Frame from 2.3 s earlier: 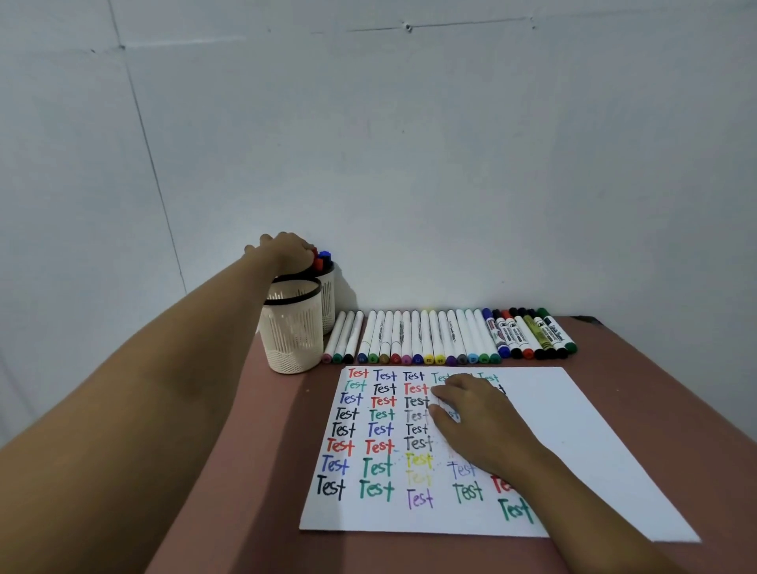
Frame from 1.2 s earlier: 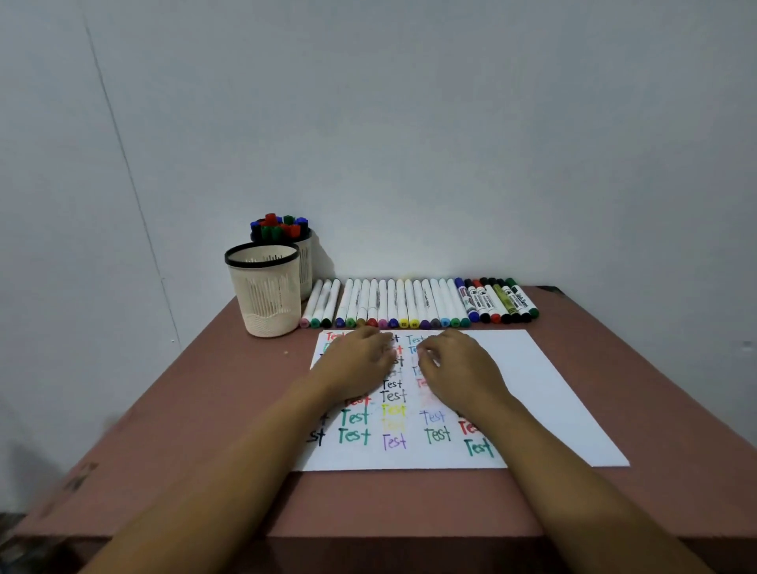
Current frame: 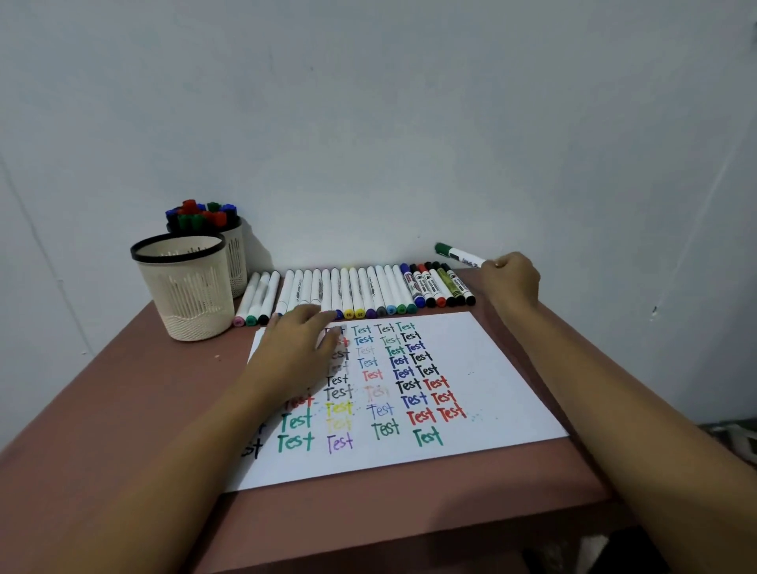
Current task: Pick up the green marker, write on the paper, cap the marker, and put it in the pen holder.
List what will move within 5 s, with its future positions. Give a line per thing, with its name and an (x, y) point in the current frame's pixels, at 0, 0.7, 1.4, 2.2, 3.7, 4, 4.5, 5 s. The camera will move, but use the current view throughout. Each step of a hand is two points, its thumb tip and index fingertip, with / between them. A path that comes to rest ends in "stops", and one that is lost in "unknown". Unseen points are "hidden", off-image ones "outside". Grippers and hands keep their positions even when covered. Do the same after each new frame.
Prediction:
green whiteboard marker: (466, 257) (408, 323) (402, 328) (475, 328) (509, 366) (499, 371) (501, 365) (513, 364)
left hand: (336, 324)/(335, 307) (371, 332)/(368, 328) (399, 337)/(397, 345) (333, 328)/(341, 308) (345, 337)/(340, 327) stops
right hand: (494, 261)/(493, 265) (386, 310)/(392, 325) (387, 312)/(389, 326) (415, 313)/(435, 325) (463, 366)/(474, 387) (459, 369)/(467, 389) (463, 365)/(473, 387) (471, 362)/(475, 384)

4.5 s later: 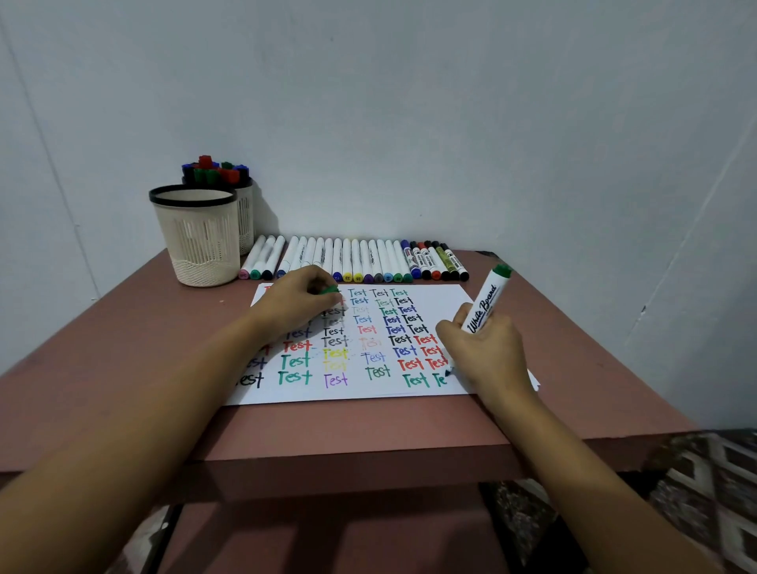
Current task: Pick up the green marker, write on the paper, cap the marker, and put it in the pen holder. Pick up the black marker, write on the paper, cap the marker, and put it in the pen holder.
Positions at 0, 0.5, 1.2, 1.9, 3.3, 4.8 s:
green whiteboard marker: (479, 314) (490, 313) (491, 311) (425, 258) (387, 261) (204, 215)
left hand: (342, 293)/(339, 284) (343, 293)/(339, 284) (339, 284)/(341, 285) (342, 289)/(344, 281) (353, 269)/(357, 271) (331, 233)/(331, 216)
right hand: (447, 321)/(454, 339) (455, 319)/(456, 336) (460, 318)/(465, 333) (400, 262)/(402, 267) (367, 255)/(369, 265) (363, 296)/(360, 290)

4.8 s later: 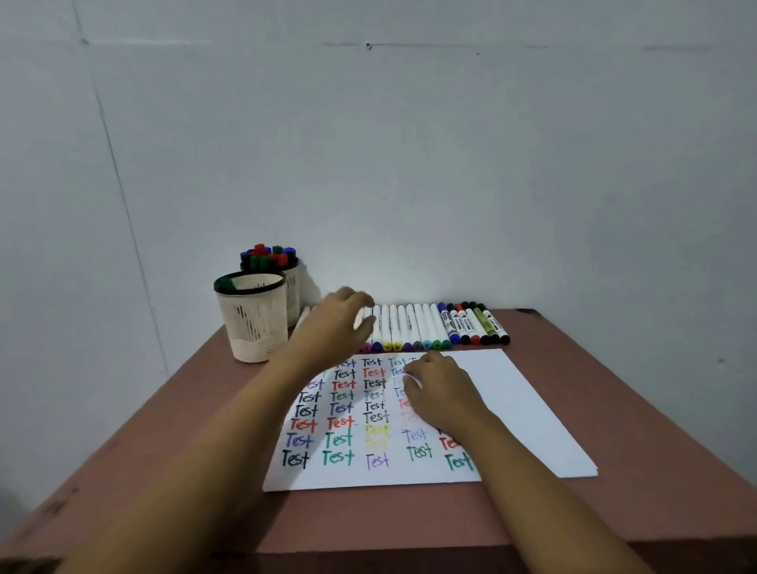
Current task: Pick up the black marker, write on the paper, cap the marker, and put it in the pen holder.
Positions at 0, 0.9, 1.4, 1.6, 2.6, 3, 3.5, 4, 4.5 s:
black marker with white barrel: (493, 323) (493, 323) (474, 298) (426, 306) (460, 306) (493, 315) (483, 319) stops
left hand: (373, 312)/(373, 294) (396, 359)/(397, 350) (387, 353)/(387, 335) (387, 346)/(381, 316) (403, 332)/(389, 322) (364, 336)/(371, 323) (376, 347)/(378, 336) stops
right hand: (406, 369)/(403, 361) (509, 332)/(512, 335) (496, 304)/(493, 308) (454, 298)/(458, 310) (448, 298)/(447, 307) (463, 327)/(474, 324) (456, 336)/(467, 331) (457, 334)/(464, 329) (461, 331)/(472, 322)

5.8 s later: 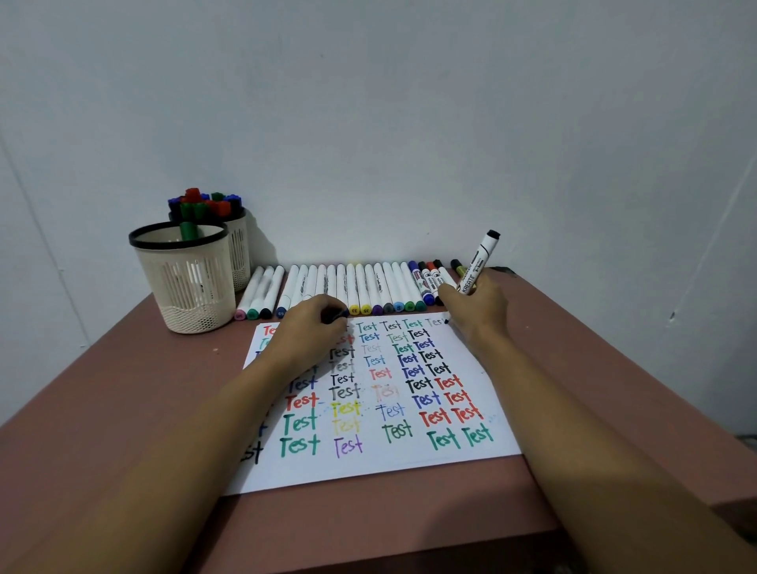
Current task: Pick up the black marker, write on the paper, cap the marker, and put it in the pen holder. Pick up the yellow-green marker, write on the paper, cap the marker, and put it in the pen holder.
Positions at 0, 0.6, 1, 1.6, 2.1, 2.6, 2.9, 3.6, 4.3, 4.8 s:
black marker with white barrel: (473, 271) (488, 266) (429, 268) (413, 277) (332, 264) (181, 158) (172, 215) (205, 253) stops
yellow-green marker: (459, 269) (459, 269) (459, 269) (459, 269) (459, 269) (459, 269) (459, 269) (459, 269) (476, 273) (447, 268)
left hand: (341, 312)/(345, 301) (350, 303)/(355, 286) (357, 307)/(359, 294) (363, 303)/(372, 312) (298, 257)/(296, 258) (156, 118)/(136, 92) (162, 183)/(142, 151) (366, 308)/(367, 288) (380, 320)/(381, 310) (374, 303)/(371, 270)
right hand: (442, 282)/(453, 277) (449, 273)/(457, 274) (400, 273)/(400, 277) (378, 288)/(377, 299) (389, 290)/(384, 296) (371, 328)/(369, 317) (366, 328)/(364, 317) (412, 285)/(404, 274) (489, 290)/(495, 287) (459, 251)/(454, 257)

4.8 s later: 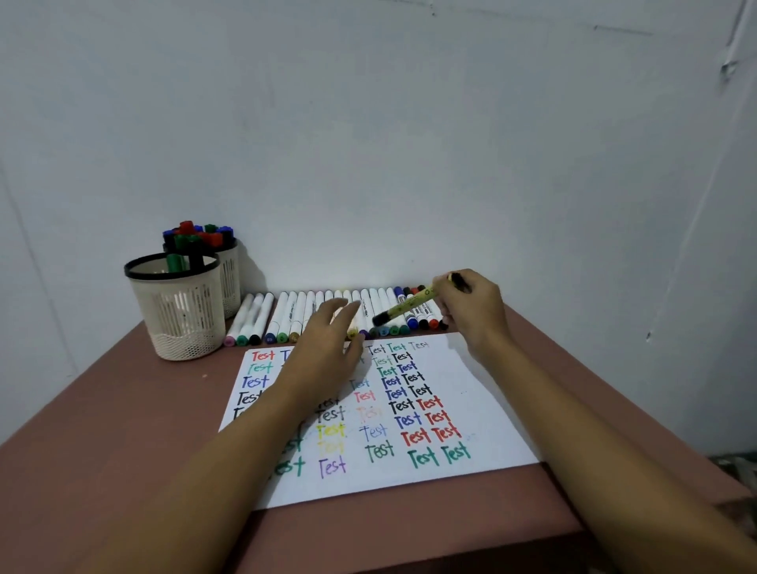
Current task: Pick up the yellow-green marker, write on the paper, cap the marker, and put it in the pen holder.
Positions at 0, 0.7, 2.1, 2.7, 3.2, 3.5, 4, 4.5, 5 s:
yellow-green marker: (416, 299) (408, 314) (457, 308) (460, 307) (463, 306) (461, 307) (465, 306) (464, 305) (442, 303)
left hand: (359, 330)/(357, 298) (384, 333)/(380, 327) (345, 336)/(342, 313) (344, 335)/(344, 313) (345, 335)/(345, 314) (345, 336)/(345, 314) (346, 337)/(346, 315) (353, 339)/(345, 329) (368, 340)/(367, 328)
right hand: (438, 279)/(434, 285) (385, 311)/(389, 332) (421, 324)/(429, 327) (423, 321)/(435, 326) (426, 320)/(438, 324) (426, 322)/(437, 324) (429, 321)/(439, 324) (431, 319)/(441, 325) (409, 309)/(410, 311)

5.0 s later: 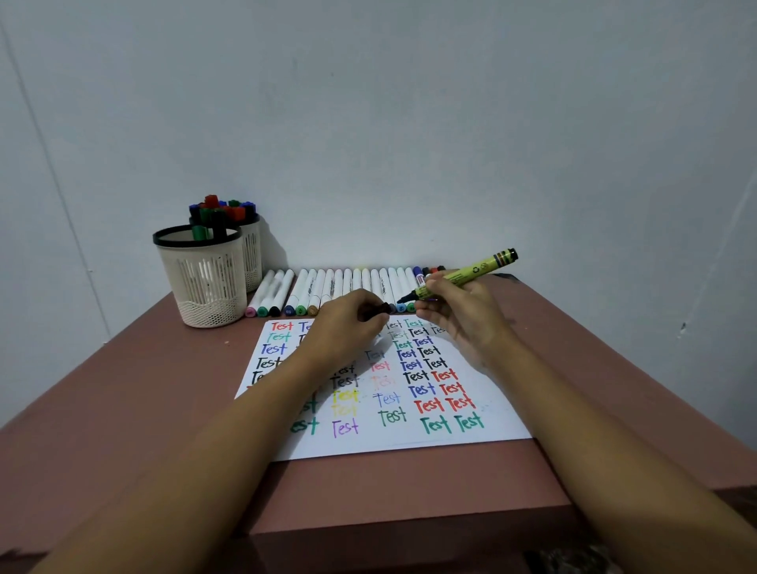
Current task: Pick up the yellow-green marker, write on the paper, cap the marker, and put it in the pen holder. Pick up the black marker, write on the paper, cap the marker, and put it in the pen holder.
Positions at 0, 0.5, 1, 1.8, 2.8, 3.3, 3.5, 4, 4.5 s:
yellow-green marker: (460, 276) (441, 279) (438, 282) (218, 181) (192, 247) stops
black marker with white barrel: (451, 281) (451, 281) (451, 281) (451, 281) (451, 281) (451, 281) (451, 281) (462, 279) (425, 290)
left hand: (385, 311)/(384, 300) (394, 300)/(397, 298) (396, 303)/(404, 315) (193, 142)/(187, 120) (325, 226)/(328, 207) (383, 320)/(381, 315) (384, 322)/(382, 319) (381, 315)/(382, 310) (398, 312)/(392, 275)
right hand: (426, 282)/(427, 282) (410, 285)/(409, 297) (406, 291)/(401, 296) (396, 333)/(399, 317) (390, 332)/(394, 317) (445, 287)/(440, 308) (476, 286)/(475, 298) (483, 288)/(481, 292) (456, 271)/(455, 288)

